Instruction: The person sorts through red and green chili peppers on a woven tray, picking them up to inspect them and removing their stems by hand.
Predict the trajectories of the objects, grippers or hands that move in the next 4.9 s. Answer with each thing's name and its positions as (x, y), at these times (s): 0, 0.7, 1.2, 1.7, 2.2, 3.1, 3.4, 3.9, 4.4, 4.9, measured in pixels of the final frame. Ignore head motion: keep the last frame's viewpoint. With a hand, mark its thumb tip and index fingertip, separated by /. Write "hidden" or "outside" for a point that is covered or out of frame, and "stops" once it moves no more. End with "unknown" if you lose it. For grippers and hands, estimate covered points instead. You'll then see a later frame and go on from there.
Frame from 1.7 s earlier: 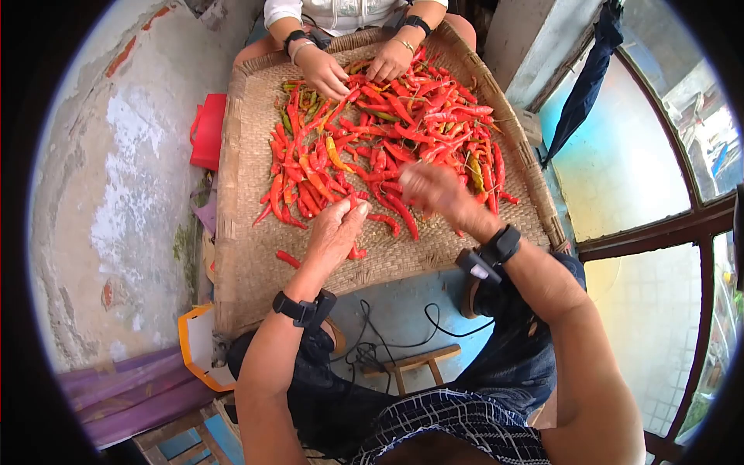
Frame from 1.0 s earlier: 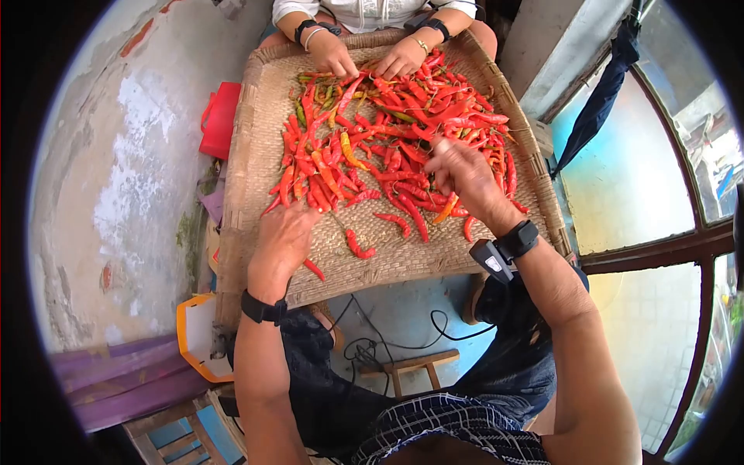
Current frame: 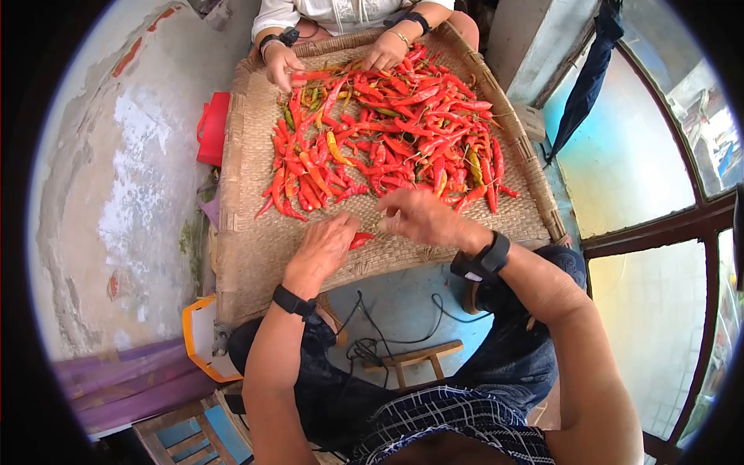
small red chili pepper: hidden hidden hidden hidden hidden (363, 236) (408, 279) stops
curved red chili pepper: (360, 239) (359, 211) (366, 207) hidden hidden hidden hidden hidden hidden hidden
long red chili pepper: hidden hidden hidden hidden hidden hidden hidden (338, 184) (324, 194) (375, 178)
yellow chili pepper: (336, 149) (336, 149) (336, 149) (334, 140) hidden hidden hidden (340, 241) stops
left hand: (344, 235)/(348, 233) (359, 220)/(355, 215) (374, 215)/(375, 208) (353, 150)/(329, 118) (331, 176)/(321, 155) (346, 219)/(358, 200) (355, 219)/(370, 201) (313, 192)/(312, 179) (352, 200)/(349, 191) (365, 209)/(366, 211)
right hand: (382, 222)/(384, 206) (387, 237)/(391, 225) (372, 236)/(377, 236) (436, 131)/(430, 133) (400, 169)/(397, 157) (371, 223)/(374, 221) (372, 226)/(383, 233) (410, 165)/(410, 174) (372, 230)/(363, 201) (394, 204)/(397, 202)

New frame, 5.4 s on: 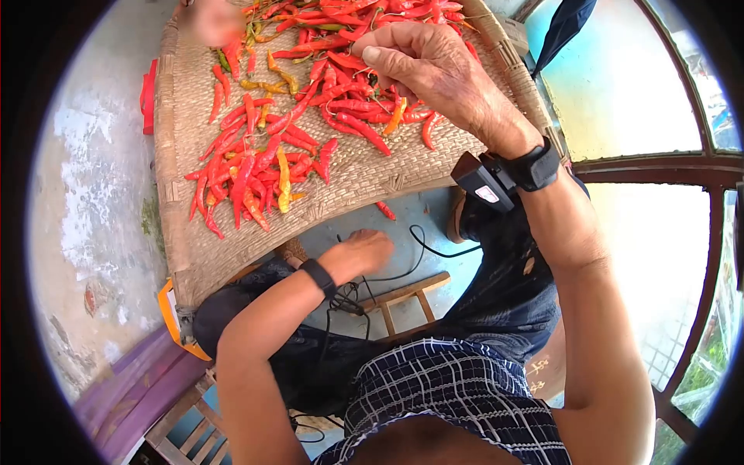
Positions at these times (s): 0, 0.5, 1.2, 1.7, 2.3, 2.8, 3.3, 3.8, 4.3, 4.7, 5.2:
small red chili pepper: (385, 210) hidden hidden (414, 253) hidden hidden hidden hidden hidden hidden hidden
right hand: (370, 54)/(365, 58) (361, 71)/(357, 71) (357, 76)/(358, 77) (362, 115)/(362, 103) (389, 42)/(390, 24) (345, 171)/(338, 150) (359, 149)/(351, 145) (345, 130)/(328, 102) (386, 67)/(389, 53) (346, 133)/(347, 114) (374, 89)/(378, 82)

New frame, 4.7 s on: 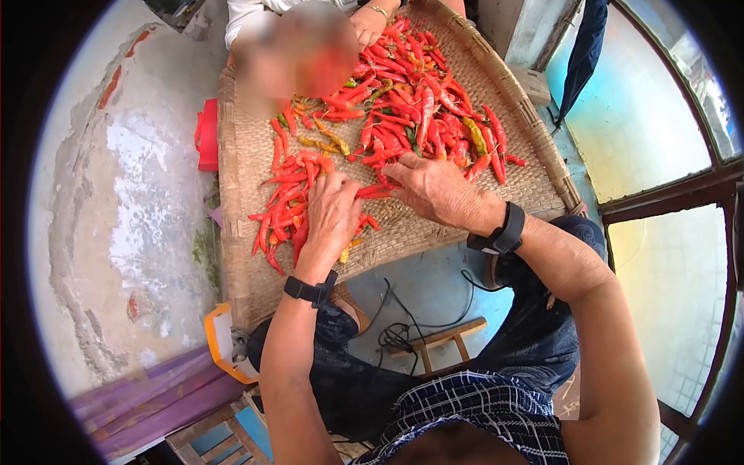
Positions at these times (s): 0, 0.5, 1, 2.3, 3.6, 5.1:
left hand: (357, 202)/(358, 187) (351, 200)/(348, 184) (374, 206)/(374, 187) (367, 219)/(374, 203) (364, 194)/(360, 187) (360, 228)/(366, 215)
right hand: (398, 194)/(398, 177) (418, 156)/(422, 151) (396, 193)/(406, 185) (397, 211)/(397, 202) (415, 117)/(410, 136) (392, 221)/(405, 208)

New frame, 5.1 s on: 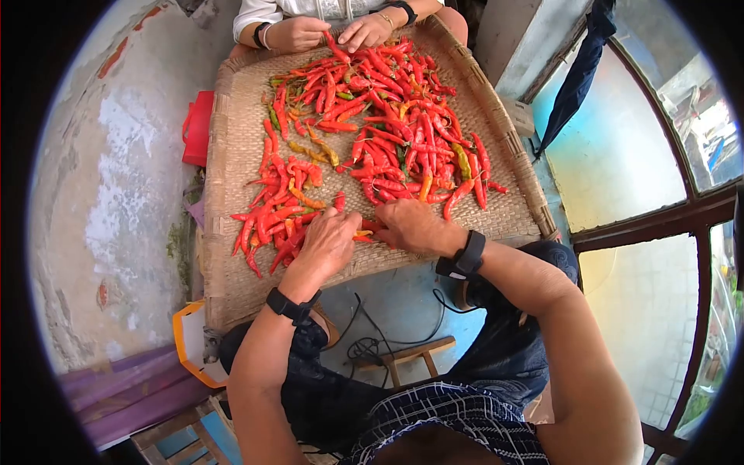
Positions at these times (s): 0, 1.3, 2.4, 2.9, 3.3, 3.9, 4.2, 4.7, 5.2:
yellow chili pepper: (363, 236) (363, 236) (363, 236) (365, 209) (368, 188) (371, 157) (425, 109) stops
left hand: (344, 238)/(351, 226) (339, 232)/(340, 214) (347, 235)/(346, 209) (351, 237)/(353, 215) (349, 238)/(348, 228) (324, 190)/(318, 197) (375, 224)/(361, 226) (337, 198)/(331, 185) (313, 176)/(286, 147)
right hand: (375, 235)/(389, 223) (420, 138)/(424, 125) (385, 198)/(377, 183) (394, 209)/(394, 201) (409, 167)/(409, 150) (405, 171)/(404, 165) (387, 209)/(370, 182) (400, 164)/(396, 146) (412, 158)/(409, 139)

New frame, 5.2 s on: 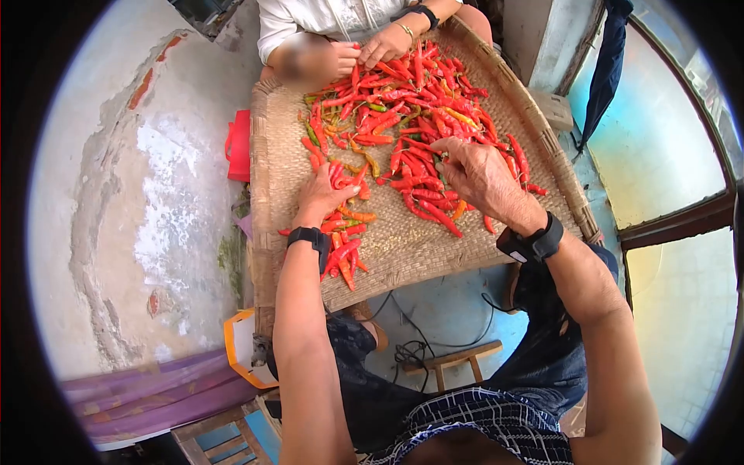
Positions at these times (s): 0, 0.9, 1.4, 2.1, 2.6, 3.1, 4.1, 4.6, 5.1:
plump red chili pepper: hidden (400, 239) (409, 180) hidden hidden hidden hidden hidden hidden
slender red chili pepper: hidden hidden hidden hidden (413, 227) (453, 147) (453, 147) hidden hidden
thick red chili pepper: hidden hidden hidden hidden hidden hidden hidden (343, 196) (406, 187)
left hand: (355, 189)/(326, 162) (375, 250)/(390, 220) (379, 244)/(375, 221) (370, 232)/(364, 227) (400, 237)/(391, 228) (375, 237)/(369, 230) (377, 239)/(376, 232) (350, 210)/(338, 210) (383, 219)/(372, 200)
right hand: (443, 169)/(439, 150) (410, 249)/(412, 239) (442, 183)/(444, 181) (430, 210)/(429, 203) (410, 237)/(406, 223) (429, 199)/(417, 168) (408, 272)/(400, 258) (420, 176)/(423, 184) (418, 224)/(418, 216)

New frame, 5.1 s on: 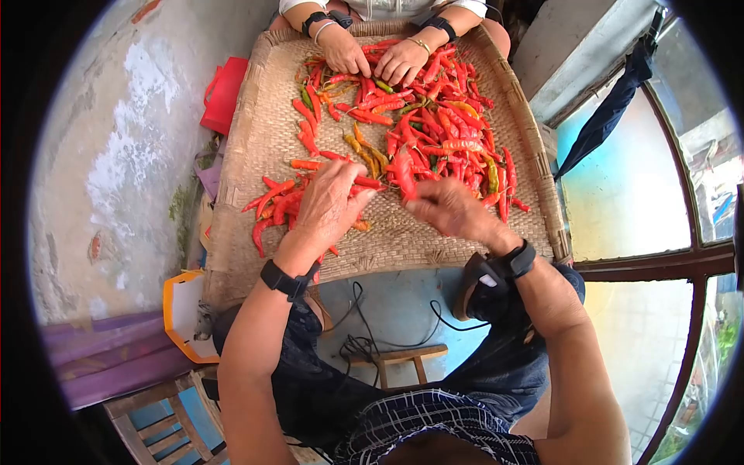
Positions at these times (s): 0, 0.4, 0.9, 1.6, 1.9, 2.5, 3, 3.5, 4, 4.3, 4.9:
small yellow-green chili pepper: hidden hidden (388, 211) (388, 211) (388, 211) (388, 211) (388, 211) (388, 211) (402, 213) (454, 97) (454, 97)
handful of red chili peppers: hidden hidden (382, 224) (346, 198) (365, 204) (353, 190) (373, 197) hidden hidden hidden hidden
long red chili pepper: hidden hidden hidden hidden hidden hidden hidden hidden (358, 179) (363, 181) (446, 131)
left hand: (375, 197)/(367, 175) (359, 210)/(362, 178) (367, 220)/(375, 211) (350, 176)/(356, 174) (373, 186)/(379, 186) (358, 173)/(365, 187) (370, 180)/(372, 179) (358, 219)/(366, 204) (365, 189)/(361, 184) (367, 176)/(368, 177) (356, 231)/(352, 206)
right hand: (409, 211)/(408, 203) (425, 176)/(418, 168) (411, 205)/(403, 181) (477, 121)/(471, 120) (400, 207)/(398, 192) (449, 147)/(442, 151) (395, 213)/(397, 224) (420, 180)/(413, 178) (416, 200)/(421, 198) (446, 146)/(436, 154) (452, 138)/(445, 154)

